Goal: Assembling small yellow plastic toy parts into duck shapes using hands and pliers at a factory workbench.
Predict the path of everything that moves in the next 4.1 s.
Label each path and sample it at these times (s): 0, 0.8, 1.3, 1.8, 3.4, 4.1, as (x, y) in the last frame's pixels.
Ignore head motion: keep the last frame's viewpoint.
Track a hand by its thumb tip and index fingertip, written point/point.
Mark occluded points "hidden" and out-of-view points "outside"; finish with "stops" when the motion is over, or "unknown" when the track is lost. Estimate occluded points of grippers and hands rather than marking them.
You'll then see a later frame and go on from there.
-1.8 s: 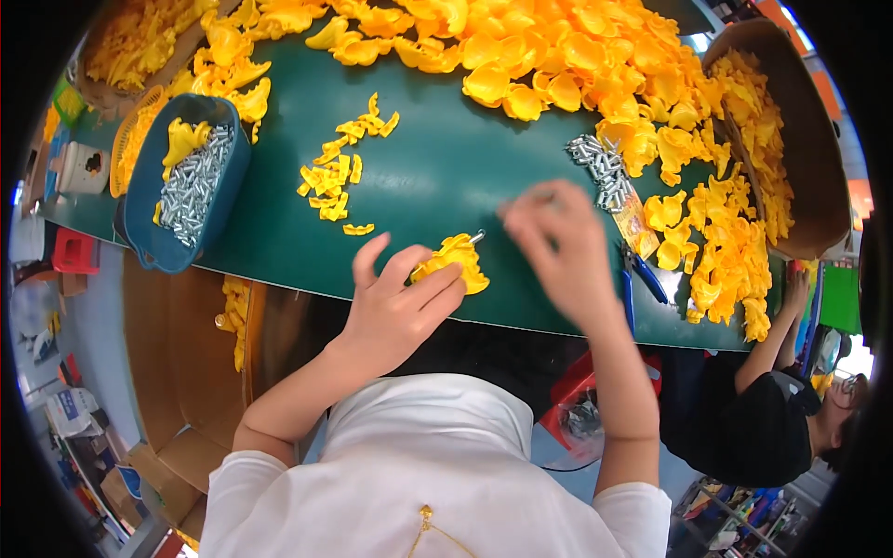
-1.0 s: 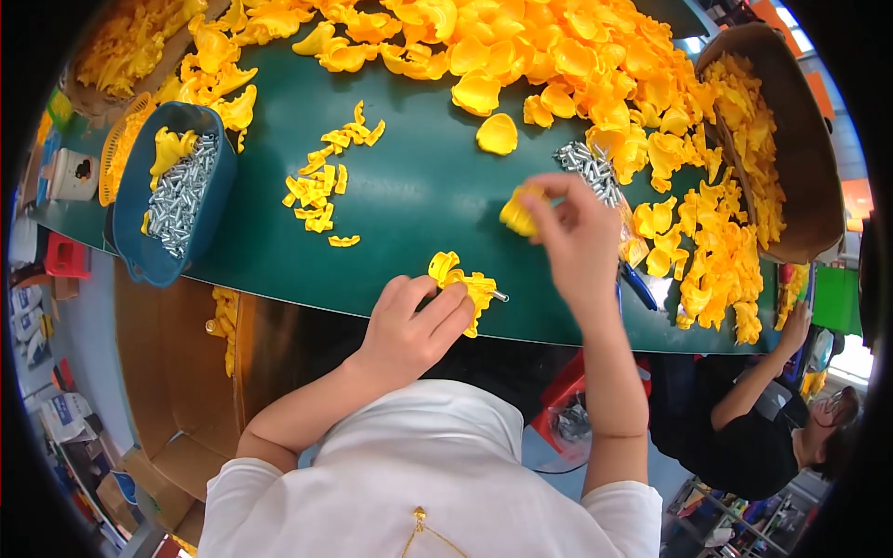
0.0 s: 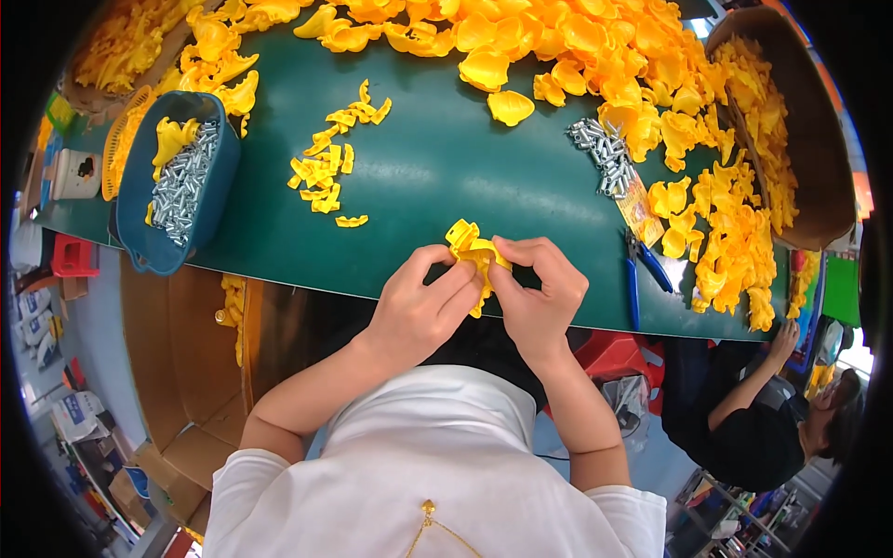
yellow duck body half with metal pin: (472, 259) (476, 261) (478, 262) (509, 279) (472, 272) (493, 276)
yellow duck body half: hidden hidden hidden hidden (532, 209) (520, 280)
left hand: (463, 293)/(474, 278) (465, 294)/(474, 280) (464, 294)/(473, 280) (478, 336)/(471, 252) (462, 308)/(468, 208) (494, 330)/(501, 222)
right hand: (500, 260)/(503, 246) (501, 259)/(502, 245) (510, 264)/(500, 237) (527, 281)/(519, 253) (521, 250)/(543, 199) (507, 316)/(523, 257)

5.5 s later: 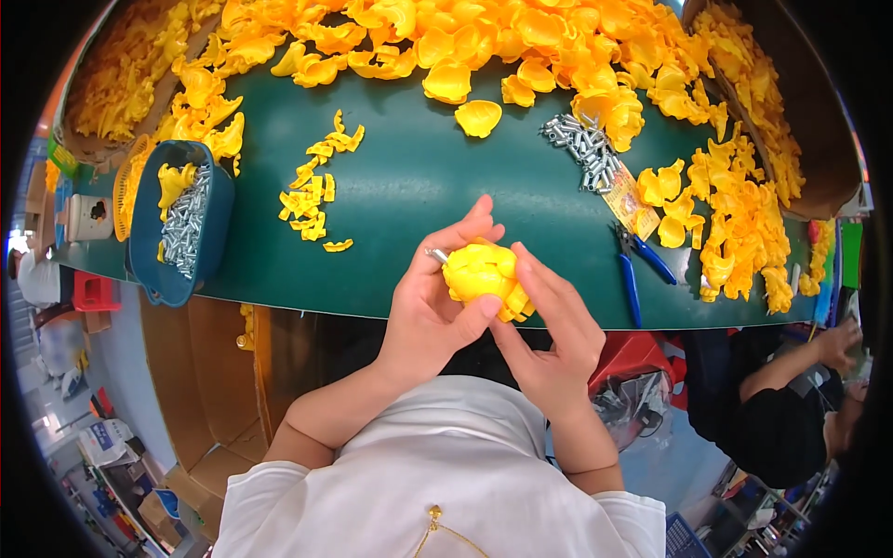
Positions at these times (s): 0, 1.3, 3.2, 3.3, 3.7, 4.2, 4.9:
yellow duck body half with metal pin: (486, 279) (498, 289) (477, 274) (474, 269) (474, 284) (464, 265) (469, 272)
yellow duck body half: (484, 269) (498, 281) (481, 257) (479, 252) (488, 270) (468, 257) (473, 260)
left hand: (503, 301)/(480, 217) (500, 329)/(495, 243) (440, 265)/(458, 215) (442, 272)/(457, 220) (477, 308)/(474, 274) (425, 250)/(450, 235) (473, 317)/(461, 253)
right hand: (493, 312)/(511, 263) (497, 331)/(522, 257) (507, 304)/(517, 253) (505, 300)/(515, 248) (477, 318)/(494, 288) (468, 321)/(499, 248) (502, 292)/(507, 245)

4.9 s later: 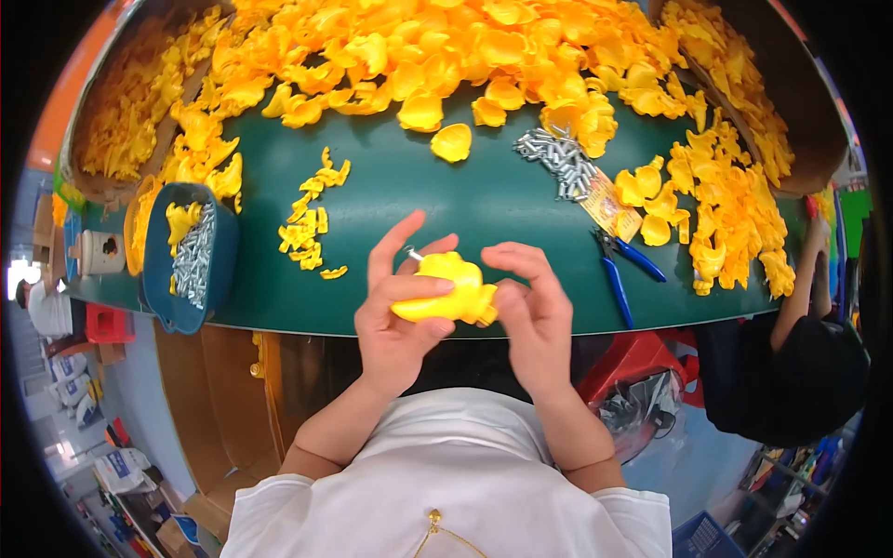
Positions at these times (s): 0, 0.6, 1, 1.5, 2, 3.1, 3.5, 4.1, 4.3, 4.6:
yellow duck body half with metal pin: (446, 289) (776, 242) hidden hidden hidden hidden hidden hidden hidden hidden
yellow duck body half: (449, 278) (777, 239) hidden hidden hidden hidden hidden hidden hidden hidden
yellow duck body half: hidden hidden hidden hidden hidden hidden (442, 258) (438, 278) (445, 275) (474, 301)
small metal spring pin: hidden hidden hidden hidden hidden hidden hidden hidden (521, 264) (506, 297)
left hand: (450, 329)/(436, 272) (316, 265)/(334, 207) (483, 405)/(515, 397) (595, 497)/(594, 466) (342, 0)/outside (225, 74)/(240, 58) (449, 291)/(457, 237) (417, 300)/(447, 279) (402, 315)/(439, 295) (446, 317)/(454, 301)
right hand: (480, 305)/(482, 261) (767, 240)/(783, 241) (793, 222)/(799, 214) (585, 119)/(581, 109) (519, 271)/(516, 245) (496, 279)/(489, 262) (537, 184)/(536, 173) (547, 155)/(549, 143) (520, 275)/(517, 254) (511, 307)/(507, 287)

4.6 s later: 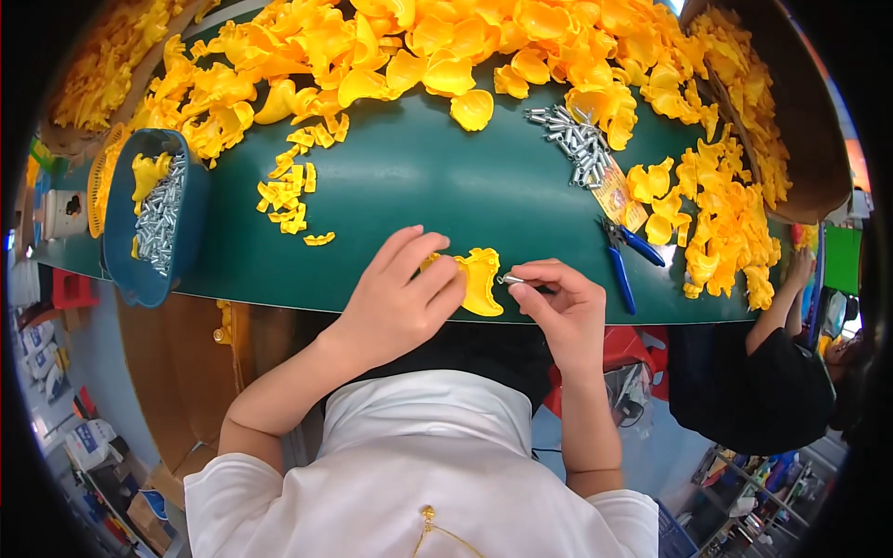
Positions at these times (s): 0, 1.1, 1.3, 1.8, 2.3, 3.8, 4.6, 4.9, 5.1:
yellow duck body half: (476, 280) (487, 284) (486, 281) (469, 274) (450, 278) (467, 275) (453, 264) (467, 255) (472, 257)
small metal spring pin: (511, 279) (514, 269) (510, 263) (498, 253) (498, 290) hidden (459, 232) (475, 222) (477, 223)
yellow rounded plastic shell: (472, 109) (472, 109) (472, 109) (476, 111) (476, 259) (471, 266) hidden hidden hidden
left hand: (443, 294)/(455, 278) (476, 317)/(481, 288) (475, 316)/(481, 286) (448, 299)/(462, 278) (448, 309)/(453, 289) (453, 302)/(460, 291) (445, 301)/(457, 275) (461, 286)/(486, 263) (464, 286)/(479, 267)
right hand: (515, 290)/(513, 269) (520, 271)/(538, 256) (514, 270)/(524, 248) (485, 117)/(488, 83) (493, 251)/(490, 237) (496, 281)/(479, 253) (508, 125)/(514, 112) (528, 203)/(528, 186) (540, 202)/(522, 183)

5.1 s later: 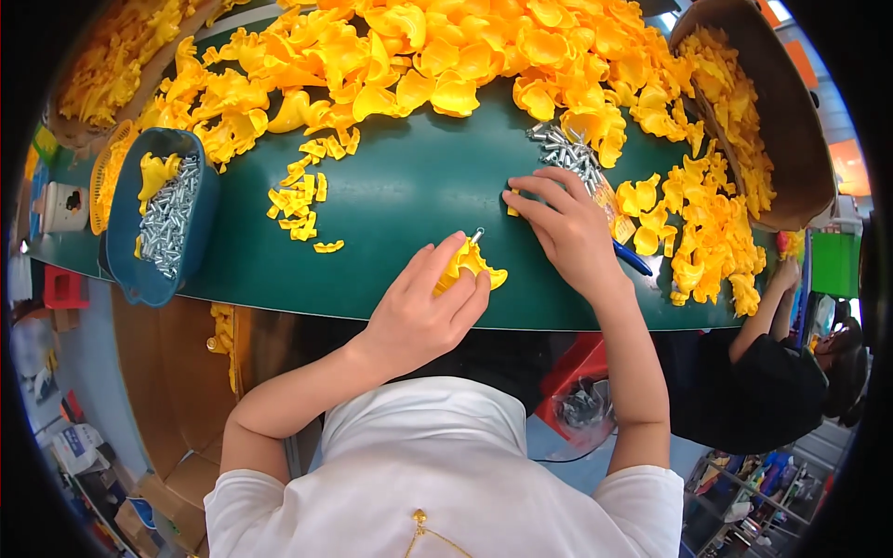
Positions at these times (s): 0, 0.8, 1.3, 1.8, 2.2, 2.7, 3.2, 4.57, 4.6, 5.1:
yellow duck body half: (472, 268) (470, 271) (468, 283) (497, 312) (459, 284) (459, 287) (469, 287) (469, 284) (469, 284) (460, 274)
small metal spring pin: (476, 236) (479, 238) (482, 244) (465, 297) (420, 271) (429, 285) (457, 306) (416, 258) (416, 256) (467, 271)
small yellow plastic piece: (512, 205) (485, 262) hidden hidden hidden hidden hidden hidden hidden hidden
yellow duck body half: hidden hidden hidden (660, 116) (570, 224) (519, 251) (494, 291) (469, 274) (469, 275) (464, 258)
left hand: (463, 295)/(479, 277) (462, 295)/(481, 282) (479, 326)/(492, 297) (462, 288)/(511, 269) (414, 273)/(468, 234) (438, 298)/(458, 235) (468, 322)/(470, 238) (429, 291)/(450, 242) (429, 293)/(448, 242) (437, 291)/(443, 242)
right hand: (534, 216)/(518, 198) (498, 285)/(494, 265) (498, 291)/(491, 270) (653, 146)/(650, 121) (594, 241)/(610, 188) (512, 290)/(522, 233) (474, 327)/(489, 258) (473, 324)/(500, 277) (473, 327)/(499, 280) (485, 307)/(511, 253)

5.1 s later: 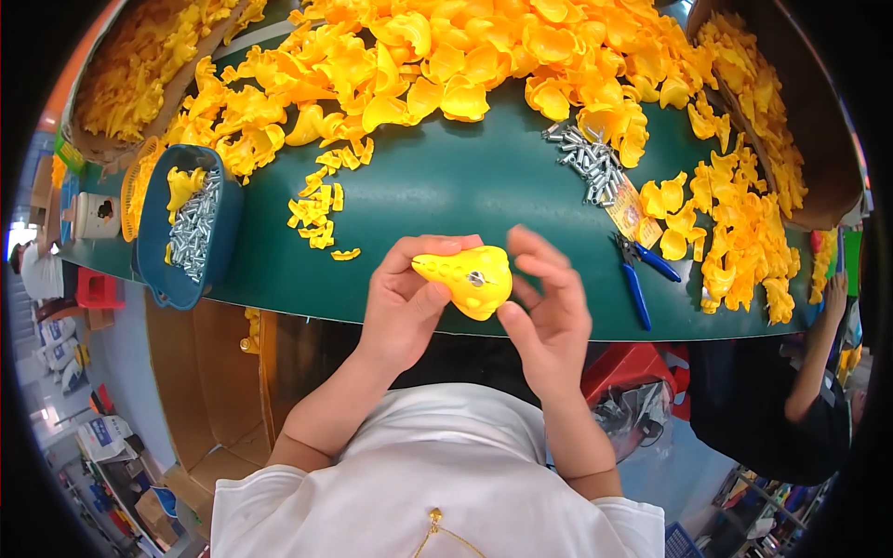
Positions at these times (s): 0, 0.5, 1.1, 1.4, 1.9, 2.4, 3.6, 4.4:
yellow duck body half: (469, 280) (470, 298) (249, 352) (234, 361) hidden hidden hidden hidden
small metal spring pin: (476, 278) (512, 310) (246, 372) hidden hidden hidden hidden hidden
yellow duck body half: (473, 264) (480, 286) (254, 349) (237, 360) hidden hidden hidden hidden
yellow duck body half: hidden hidden hidden hidden hidden (477, 243) (493, 242) (485, 270)
small metal spring pin: hidden hidden hidden hidden hidden hidden (504, 216) (486, 242)
left hand: (444, 297)/(453, 248) (474, 322)/(466, 287) (185, 314)/(240, 336) (202, 331)/(220, 343) (375, 146)/(381, 120) (465, 277)/(474, 250) (487, 277)/(484, 266) (472, 304)/(476, 290)
right hand: (496, 313)/(522, 258) (470, 327)/(486, 297) (491, 274)/(484, 264) (473, 268)/(466, 263) (512, 290)/(503, 287) (572, 150)/(574, 141) (506, 209)/(502, 208) (427, 86)/(419, 82)

